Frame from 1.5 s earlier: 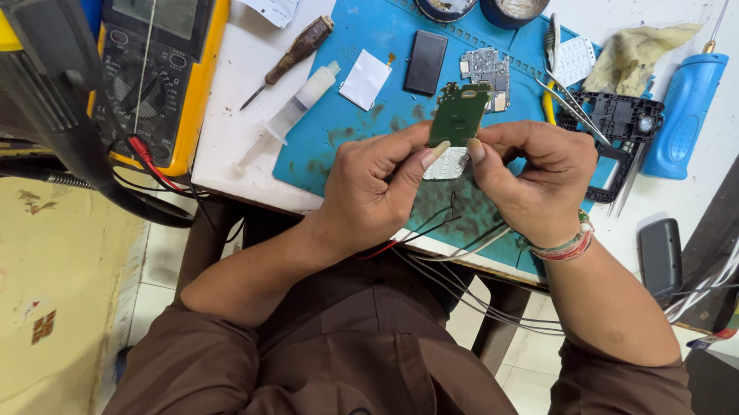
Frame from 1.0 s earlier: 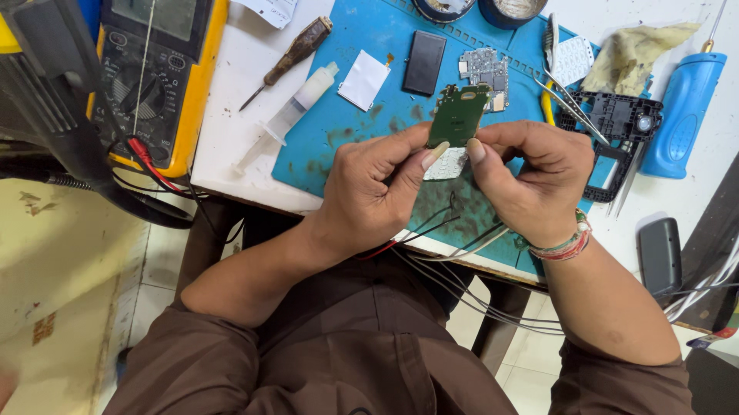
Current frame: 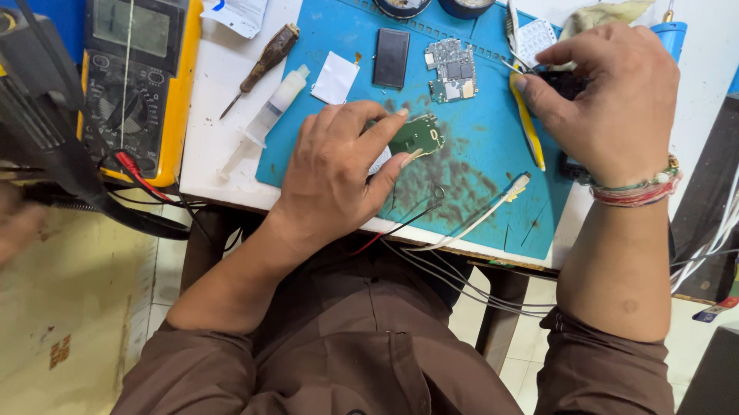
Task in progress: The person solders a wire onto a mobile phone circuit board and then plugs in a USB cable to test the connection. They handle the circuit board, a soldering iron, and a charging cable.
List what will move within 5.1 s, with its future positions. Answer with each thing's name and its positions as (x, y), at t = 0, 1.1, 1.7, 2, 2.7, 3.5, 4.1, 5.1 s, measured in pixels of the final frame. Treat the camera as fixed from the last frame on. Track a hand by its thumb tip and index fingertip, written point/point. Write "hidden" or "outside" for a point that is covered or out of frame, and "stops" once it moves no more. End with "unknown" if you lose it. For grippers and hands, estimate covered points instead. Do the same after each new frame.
plastic flux syringe: (268, 116) (298, 126) (357, 142) (358, 142) (307, 117) (296, 81) stops
curved metal tweezers: (525, 68) (520, 64) (475, 134) (444, 125) (449, 127) (424, 160) (418, 155) (419, 153)
left hand: (405, 160)/(404, 113) (315, 133)/(289, 112) (361, 155)/(355, 124) (362, 155)/(356, 126) (322, 129)/(301, 90) (390, 176)/(389, 145) (390, 177)/(389, 149) (391, 175)/(389, 152)
right hand: (532, 83)/(556, 68) (549, 78)/(557, 58) (457, 132)/(458, 119) (449, 134)/(452, 121) (463, 136)/(464, 126) (438, 177)/(438, 160) stops

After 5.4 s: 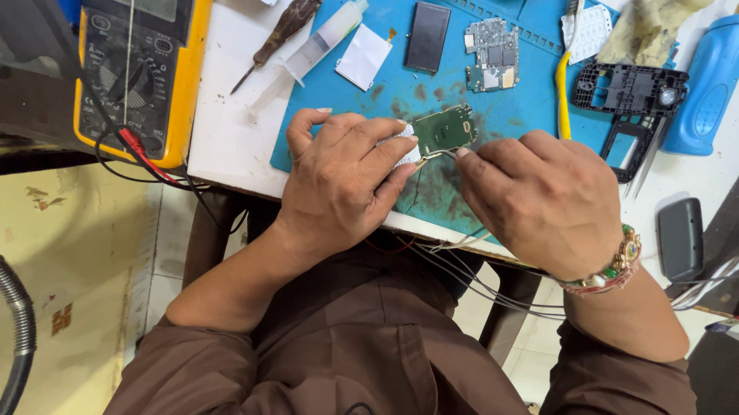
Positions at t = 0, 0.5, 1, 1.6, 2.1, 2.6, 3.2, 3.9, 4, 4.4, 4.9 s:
green phone circuit board: (428, 135) (429, 134) (429, 133) (429, 136) (431, 142) (436, 150) (428, 152) (432, 127) stops
curved metal tweezers: (449, 153) (447, 149) (447, 145) (480, 135) (605, 62) (599, 69) stops
left hand: (410, 167)/(411, 141) (411, 168)/(411, 145) (409, 168)/(410, 145) (410, 169)/(410, 146) (411, 171)/(408, 147) (410, 176)/(410, 152) (410, 183)/(407, 145) (410, 169)/(412, 144) stops
right hand: (461, 173)/(463, 154) (462, 174)/(462, 155) (461, 171)/(461, 151) (488, 148)/(501, 140) (619, 88)/(620, 75) outside outside (477, 226)/(488, 217) (471, 220)/(484, 215) (466, 217)/(478, 215) (462, 218)/(472, 218)

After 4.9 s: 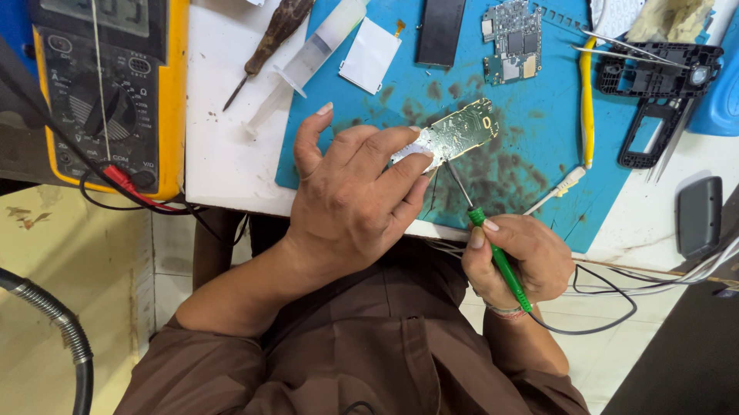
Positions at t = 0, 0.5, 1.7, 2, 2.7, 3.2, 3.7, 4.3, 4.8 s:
green phone circuit board: (449, 135) (449, 136) (450, 134) (457, 136) (452, 158) (458, 158) (453, 155) (455, 154) (461, 143)
green-handled soldering iron: (491, 239) (490, 239) (492, 242) (512, 243) (556, 283) (593, 226) outside outside (523, 245)
right hand: (477, 224)/(489, 224) (477, 227)/(489, 226) (481, 225)/(494, 222) (504, 227)/(517, 227) (538, 252)/(546, 254) (590, 194)/(599, 190) outside outside (511, 219)/(527, 218)

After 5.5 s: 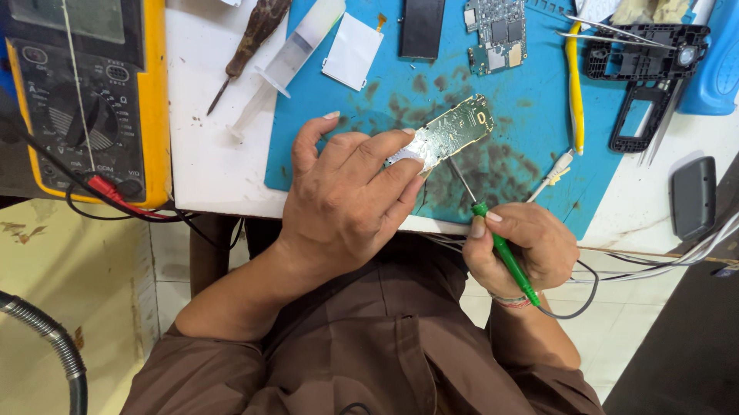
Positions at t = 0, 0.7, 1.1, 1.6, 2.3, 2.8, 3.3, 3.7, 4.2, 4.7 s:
left hand: (415, 179)/(417, 159) (416, 181)/(418, 161) (414, 181)/(416, 161) (414, 179)/(416, 159) (410, 180)/(417, 164) (416, 181)/(414, 168) (416, 182)/(414, 171) stops
right hand: (479, 214)/(493, 218) (476, 215)/(490, 220) (475, 215)/(489, 222) (474, 215)/(490, 220) (472, 214)/(484, 219) (469, 215)/(483, 220) (468, 214)/(482, 216) stops

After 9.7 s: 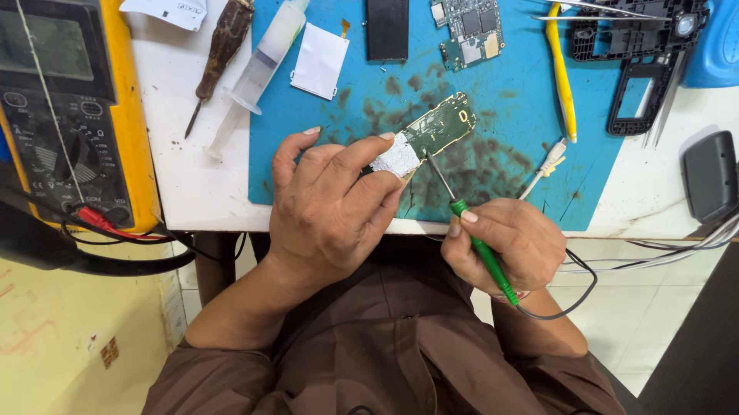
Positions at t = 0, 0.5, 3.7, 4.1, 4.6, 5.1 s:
green phone circuit board: (426, 134) (425, 134) (433, 158) (438, 165) (458, 185) (455, 189)
white USB charging cable: (527, 193) (527, 193) (527, 193) (512, 240) (536, 264) (541, 294)
left hand: (397, 187)/(389, 180) (397, 185)/(389, 180) (419, 188)/(417, 132) (416, 192)/(418, 149) (428, 207)/(429, 179) (426, 210)/(426, 189)

